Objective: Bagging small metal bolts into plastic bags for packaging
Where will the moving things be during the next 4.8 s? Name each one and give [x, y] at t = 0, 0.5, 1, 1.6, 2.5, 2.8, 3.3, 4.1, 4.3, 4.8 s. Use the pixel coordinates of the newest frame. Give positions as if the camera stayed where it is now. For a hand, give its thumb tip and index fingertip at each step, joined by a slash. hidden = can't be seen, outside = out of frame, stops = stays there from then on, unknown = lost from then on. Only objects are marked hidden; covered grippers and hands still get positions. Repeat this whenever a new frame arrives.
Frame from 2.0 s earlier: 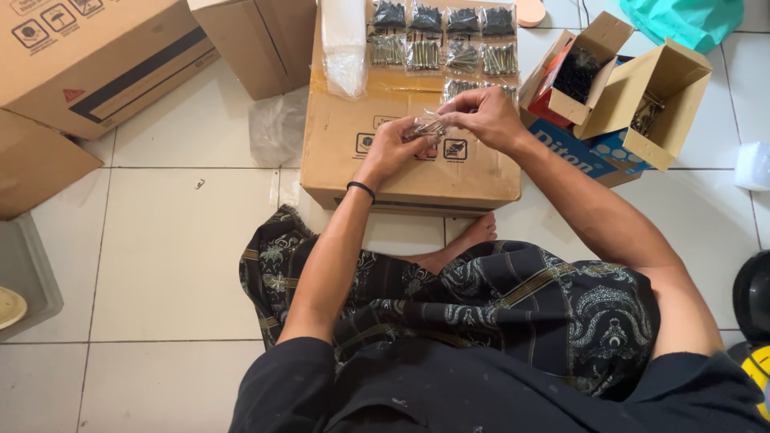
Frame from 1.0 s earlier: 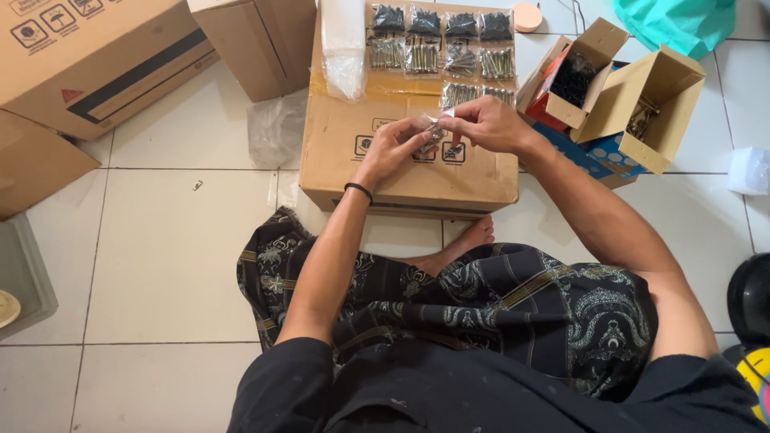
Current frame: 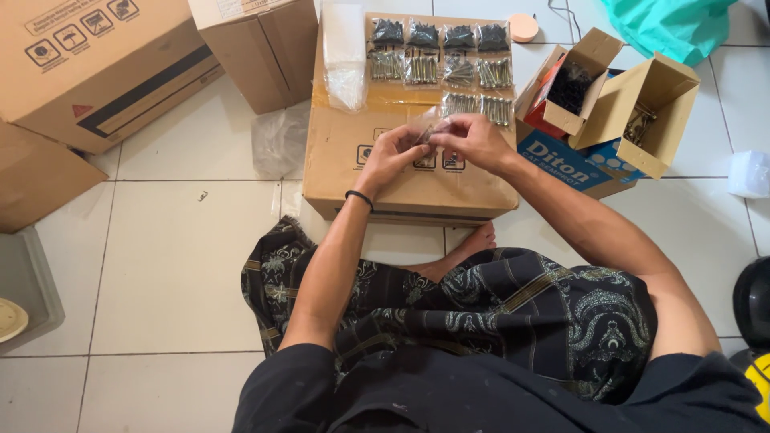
small clear plastic bag of bolts: [428, 130] [431, 129] [429, 145] [434, 144] [432, 144] [433, 147] [426, 145] [428, 135] stops
left hand: [439, 150]/[437, 141] [427, 149]/[427, 142] [435, 157]/[436, 137] [435, 150]/[432, 145] [429, 143]/[428, 143] [423, 136]/[426, 136] [427, 137]/[428, 133] [432, 142]/[428, 134] [437, 152]/[430, 138] [440, 148]/[433, 145]
right hand: [430, 140]/[430, 135] [430, 148]/[432, 133] [430, 145]/[430, 134] [430, 148]/[432, 132] [434, 137]/[438, 130] [442, 130]/[445, 127] [437, 153]/[430, 143] [450, 137]/[444, 127] [447, 145]/[440, 131] [437, 138]/[435, 138]

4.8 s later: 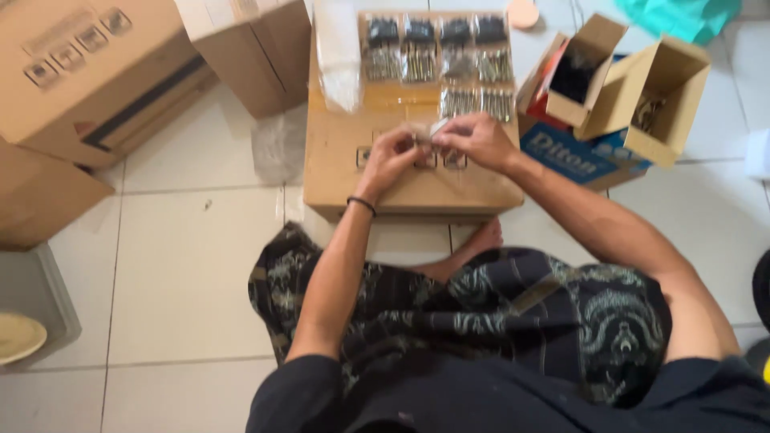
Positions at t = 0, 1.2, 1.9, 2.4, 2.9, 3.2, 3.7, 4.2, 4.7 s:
left hand: [439, 150]/[431, 148] [421, 138]/[426, 130] [423, 139]/[421, 127] [427, 145]/[420, 131] [437, 152]/[435, 138] [434, 152]/[433, 136] [429, 148]/[424, 126] [422, 147]/[418, 130] [421, 147]/[415, 130]
right hand: [435, 140]/[433, 140] [446, 138]/[443, 130] [445, 132]/[444, 125] [443, 137]/[442, 128] [440, 145]/[437, 134] [441, 143]/[436, 136] [439, 142]/[437, 139] [459, 120]/[459, 127] [455, 128]/[448, 121]

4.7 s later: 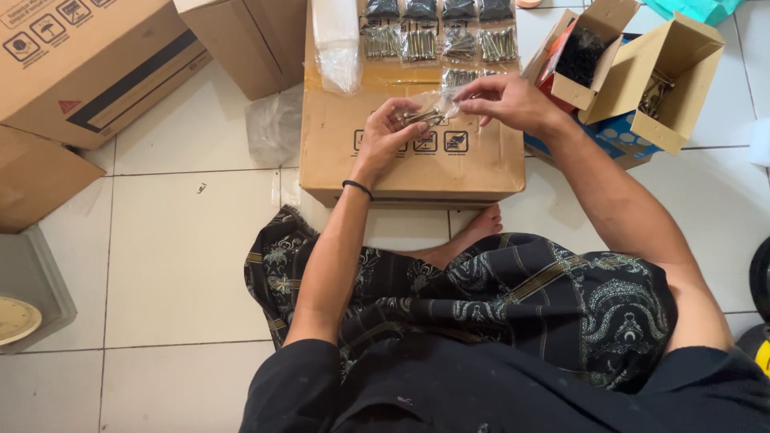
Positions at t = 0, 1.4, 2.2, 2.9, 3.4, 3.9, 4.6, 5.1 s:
right hand: [461, 108]/[454, 101] [450, 112]/[450, 113] [442, 120]/[442, 116] [441, 121]/[443, 108] [429, 129]/[430, 130] [433, 127]/[437, 121] [430, 138]/[435, 134] [441, 119]/[442, 115]

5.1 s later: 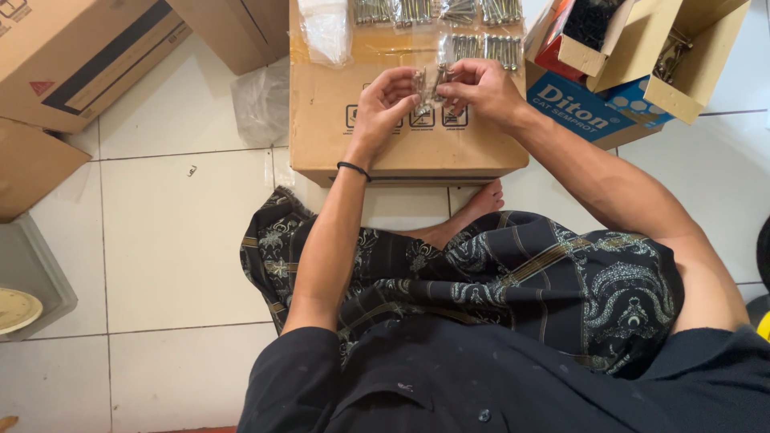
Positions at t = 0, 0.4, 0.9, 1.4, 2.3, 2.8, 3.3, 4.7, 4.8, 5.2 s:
left hand: [421, 99]/[417, 73] [424, 96]/[415, 81] [422, 95]/[416, 75] [425, 112]/[427, 97] [425, 97]/[425, 92] [418, 109]/[423, 95] [425, 103]/[424, 95] [426, 97]/[420, 95] stops

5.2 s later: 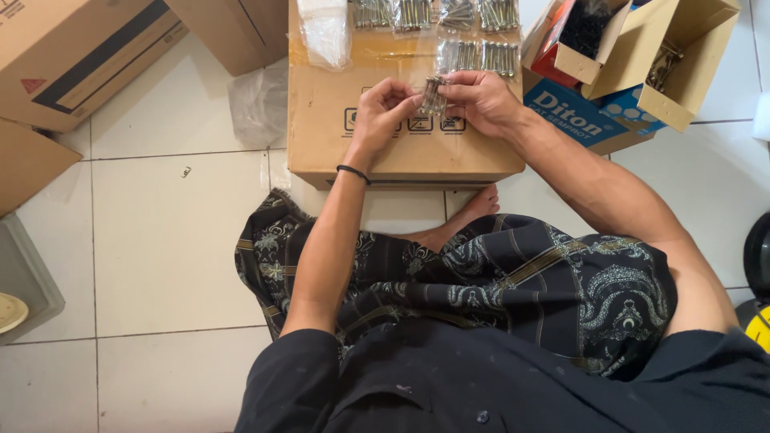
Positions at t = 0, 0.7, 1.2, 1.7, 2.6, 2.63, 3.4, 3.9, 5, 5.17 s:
single metal bolt: hidden hidden hidden hidden hidden hidden [681, 28] [490, 47] [469, 82] [462, 84]
left hand: [421, 98]/[416, 99] [419, 99]/[413, 98] [411, 93]/[409, 96] [404, 88]/[401, 93] [399, 87]/[413, 86] [399, 87]/[413, 86] [396, 89]/[413, 87] [399, 87]/[418, 84] [403, 87]/[425, 86] [404, 86]/[426, 87]
right hand: [440, 90]/[438, 84] [437, 86]/[431, 78] [437, 89]/[434, 85] [441, 86]/[434, 88] [674, 65]/[666, 64] [668, 67]/[664, 67] [699, 15]/outside [506, 30]/[512, 15] [472, 82]/[470, 80] [467, 83]/[462, 81]

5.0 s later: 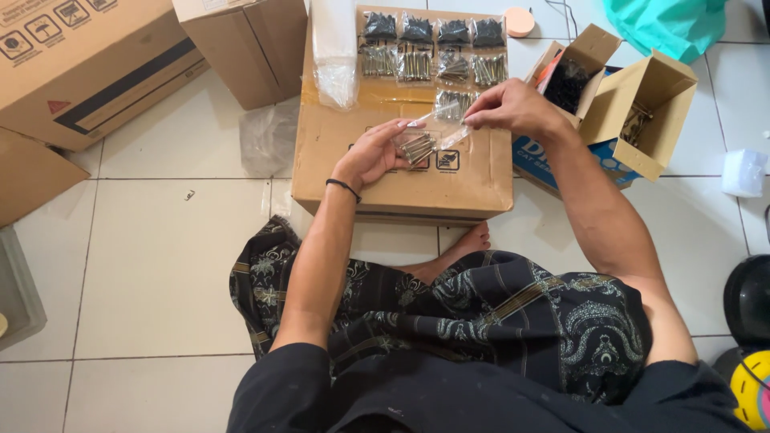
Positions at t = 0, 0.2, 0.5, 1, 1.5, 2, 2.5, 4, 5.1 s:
single metal bolt: [464, 123] [458, 124] [459, 122] [447, 126] hidden hidden hidden hidden hidden
right hand: [467, 123]/[465, 121] [462, 123]/[458, 121] [463, 117]/[461, 116] [456, 118]/[455, 113] [447, 112]/[449, 107] [436, 117]/[441, 114] [428, 132]/[429, 128] [627, 135]/[628, 138] [618, 136]/[624, 129]

